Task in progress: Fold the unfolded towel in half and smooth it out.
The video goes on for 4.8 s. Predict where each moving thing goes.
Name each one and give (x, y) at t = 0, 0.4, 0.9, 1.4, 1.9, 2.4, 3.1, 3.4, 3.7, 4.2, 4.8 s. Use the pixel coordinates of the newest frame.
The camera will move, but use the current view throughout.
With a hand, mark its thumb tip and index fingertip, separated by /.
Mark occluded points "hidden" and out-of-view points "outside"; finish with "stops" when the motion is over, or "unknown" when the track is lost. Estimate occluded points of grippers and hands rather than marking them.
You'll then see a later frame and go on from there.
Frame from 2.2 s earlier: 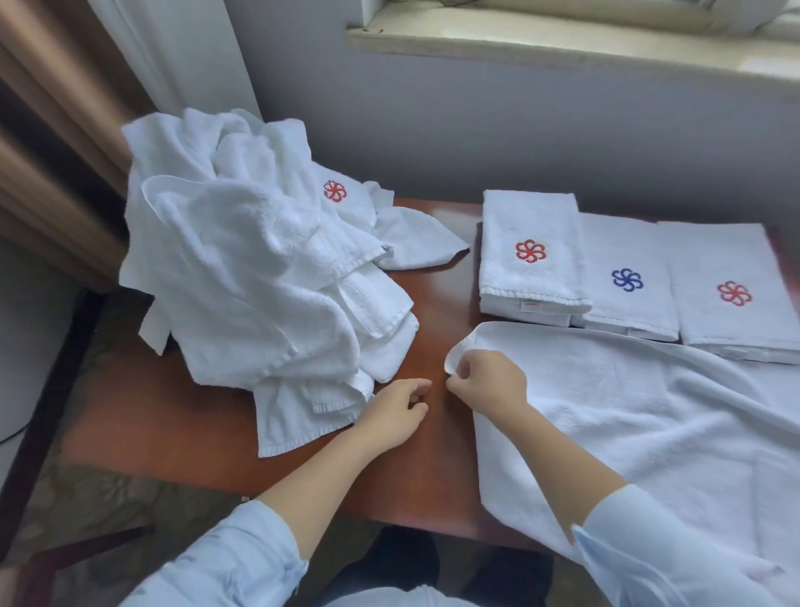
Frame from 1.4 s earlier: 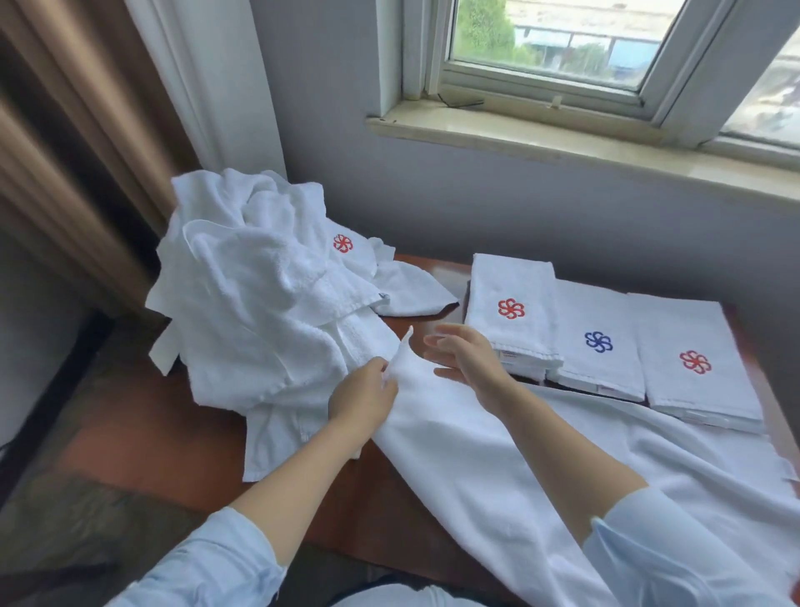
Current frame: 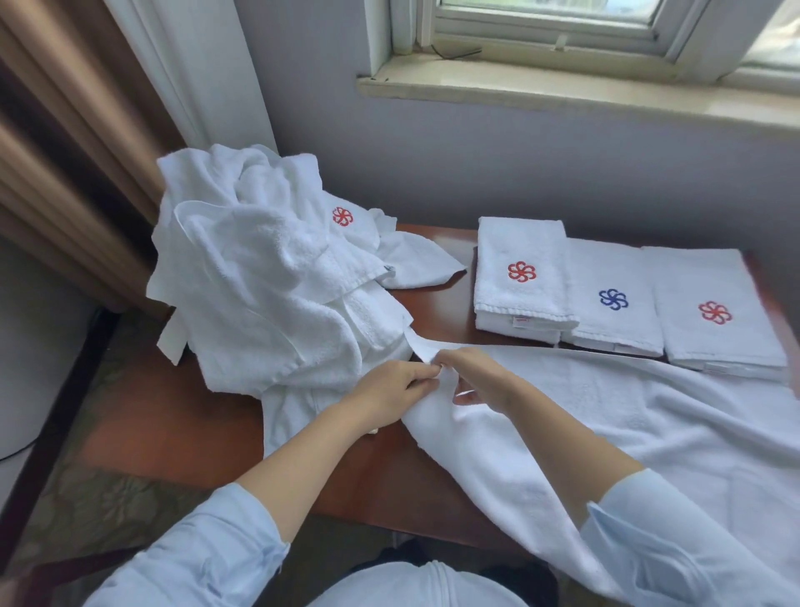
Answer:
white towel with red flower emblem: (619, 451) (615, 444) (591, 445) (572, 460) (588, 459) (599, 451) (610, 439) (626, 453) (669, 451) (720, 457) (681, 464)
left hand: (434, 380)/(442, 385) (439, 395)/(436, 405) (417, 405)/(413, 391) (600, 462)/(605, 446) (684, 505)/(679, 465) (693, 425)/(686, 407) (695, 388)/(704, 385) (671, 376)/(671, 379) (687, 344)/(691, 346) (714, 334)/(708, 333) (726, 434)/(715, 432)
right hand: (433, 361)/(433, 370) (469, 330)/(472, 323) (489, 388)/(480, 380) (681, 485)/(674, 462) (797, 534)/outside (788, 442)/(757, 421) (735, 401)/(713, 389) (775, 397)/(767, 401) outside/(796, 363) outside outside

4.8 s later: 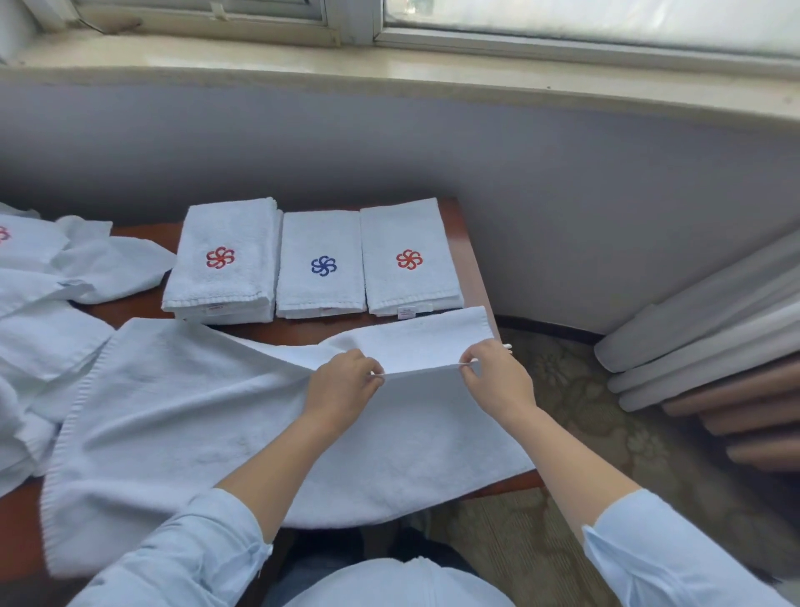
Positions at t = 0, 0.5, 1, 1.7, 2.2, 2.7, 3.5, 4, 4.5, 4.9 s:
white towel with red flower emblem: (275, 419) (290, 428) (310, 428) (310, 428) (299, 401) (270, 405) (241, 398) (288, 409) (307, 412) (312, 416)
left hand: (379, 370)/(380, 369) (386, 414)/(392, 396) (397, 416)/(414, 385) (262, 389)/(273, 370) (129, 406)/(127, 383) (128, 408)/(122, 397) (97, 328)/(95, 330) (145, 362)/(146, 353) (142, 396)/(154, 400) (126, 382)/(118, 391)
right hand: (466, 360)/(465, 362) (463, 397)/(455, 378) (459, 442)/(443, 393) (317, 380)/(309, 354) (212, 367)/(216, 342) (155, 372)/(173, 366) (103, 345)/(112, 348) (210, 376)/(205, 373) (236, 399)/(234, 382) (234, 391)/(225, 387)

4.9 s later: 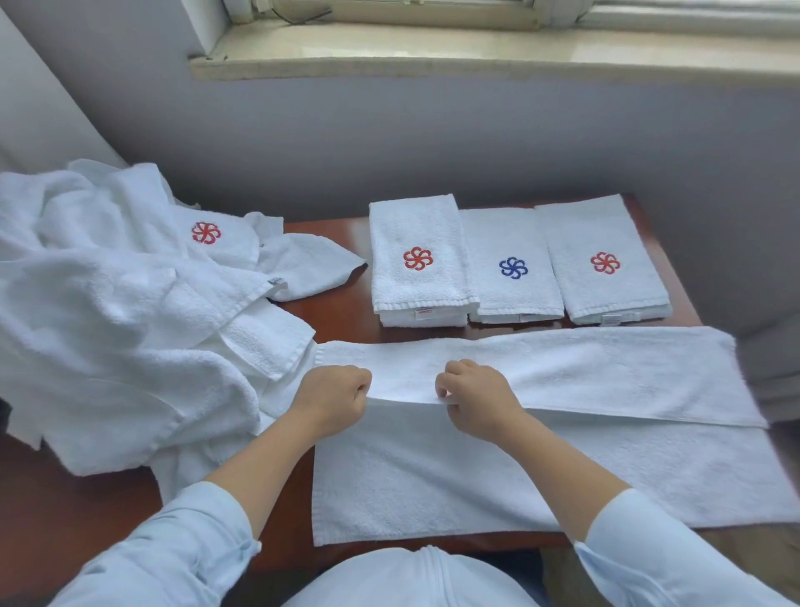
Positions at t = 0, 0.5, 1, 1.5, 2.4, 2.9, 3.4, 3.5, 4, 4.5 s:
white towel with red flower emblem: (550, 432) (546, 433) (546, 433) (546, 433) (559, 450) (567, 422) (556, 395) (548, 395) (557, 399) (517, 402)
left hand: (353, 386)/(352, 395) (387, 379)/(389, 340) (395, 413)/(369, 348) (388, 442)/(383, 396) (356, 574)/(361, 565) (355, 470)/(348, 479) (341, 381)/(337, 386) (342, 376)/(342, 380) (389, 384)/(412, 374) (561, 415)/(584, 408)
right hand: (457, 399)/(443, 394) (461, 377)/(457, 344) (446, 409)/(453, 353) (466, 461)/(456, 407) (518, 548)/(492, 517) (521, 454)/(507, 447) (490, 364)/(478, 361) (489, 363)/(475, 361) (513, 388)/(509, 362) (647, 449)/(641, 413)

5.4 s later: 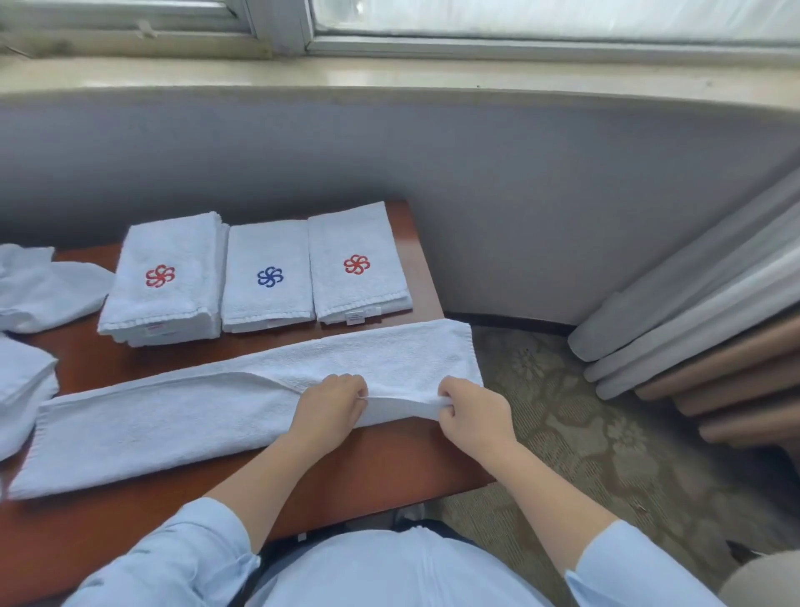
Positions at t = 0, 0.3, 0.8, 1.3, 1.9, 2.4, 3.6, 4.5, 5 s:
white towel with red flower emblem: (275, 400) (275, 391) (267, 393) (281, 393) (304, 379) (295, 383) (254, 404) (234, 407) (286, 392)
left hand: (363, 393)/(361, 394) (368, 341)/(368, 341) (372, 361)/(374, 347) (446, 358)/(444, 344) (446, 323)/(445, 329) (433, 347)/(447, 335) (63, 454)/(57, 423) (76, 425)/(70, 400) (170, 367)/(189, 366)
right hand: (455, 406)/(444, 400) (471, 348)/(457, 329) (436, 358)/(429, 343) (482, 388)/(482, 377) (497, 358)/(492, 360) (487, 373)/(480, 356) (144, 431)/(141, 401) (108, 432)/(128, 408) (211, 380)/(198, 378)

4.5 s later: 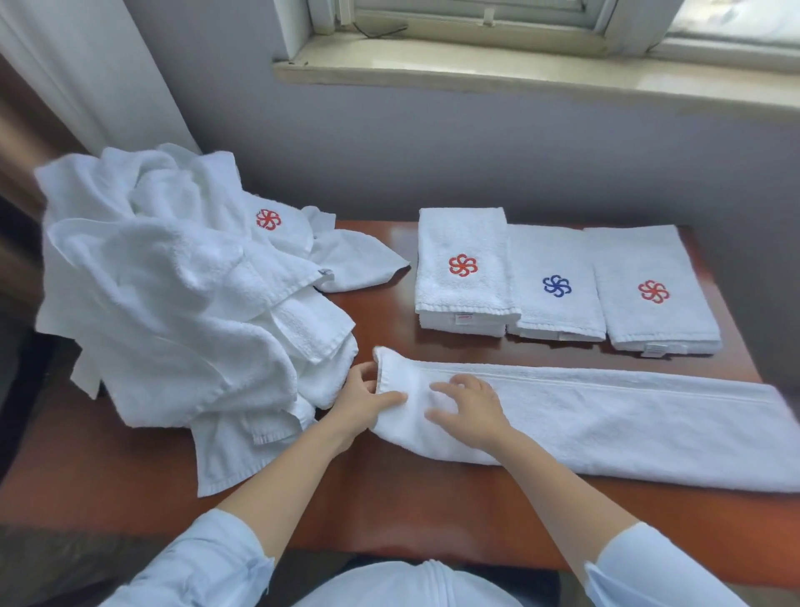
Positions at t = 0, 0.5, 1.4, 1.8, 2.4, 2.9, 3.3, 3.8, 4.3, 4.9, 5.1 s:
white towel with red flower emblem: (569, 422) (646, 425) (656, 429) (656, 427) (604, 420) (586, 418) (592, 420) (605, 420) (594, 422) (524, 402) (510, 407)
left hand: (406, 396)/(380, 367) (519, 366)/(539, 370) (620, 412)/(604, 367) (658, 423)/(610, 369) (588, 421)/(561, 366) (684, 447)/(686, 418) (707, 443)/(709, 429) (753, 431)/(751, 441) (695, 383)/(670, 391) (471, 370)/(474, 374) (450, 380)/(455, 379)
right hand: (429, 410)/(429, 388) (549, 388)/(535, 383) (706, 422)/(685, 397) (717, 466)/(691, 422) (652, 469)/(620, 418) (752, 445)/(756, 422) (773, 453)/(778, 418) (774, 450)/(793, 434) (714, 417)/(669, 370) (543, 379)/(534, 348) (517, 392)/(518, 359)

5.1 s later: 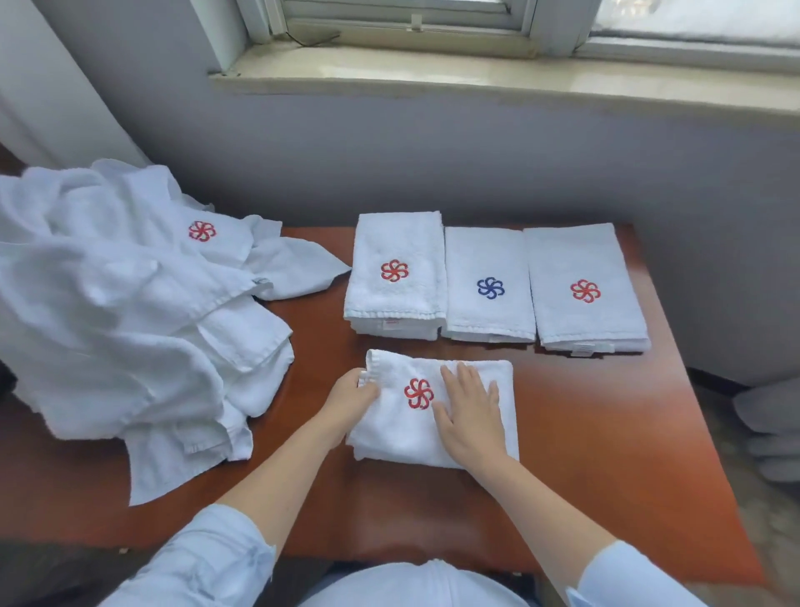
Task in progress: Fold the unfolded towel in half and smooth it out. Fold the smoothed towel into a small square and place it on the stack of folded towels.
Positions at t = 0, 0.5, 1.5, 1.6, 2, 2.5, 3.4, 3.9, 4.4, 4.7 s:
white towel with red flower emblem: (434, 411) (435, 412) (451, 451) (458, 459) (478, 495) (530, 532) (507, 264) (493, 268) stops
left hand: (375, 386)/(382, 384) (408, 395)/(421, 365) (408, 435)/(403, 391) (414, 452)/(410, 402) (419, 491)/(423, 438) (473, 542)/(480, 460) (466, 289)/(469, 237) (453, 294)/(458, 250) (466, 294)/(458, 273) (418, 331)/(404, 296)
right hand: (440, 395)/(445, 362) (445, 407)/(452, 372) (481, 458)/(534, 429) (484, 468)/(532, 437) (501, 521)/(533, 458) (568, 563)/(560, 472) (540, 300)/(535, 237) (520, 304)/(523, 256) (521, 298)/(515, 263) (473, 320)/(449, 278)

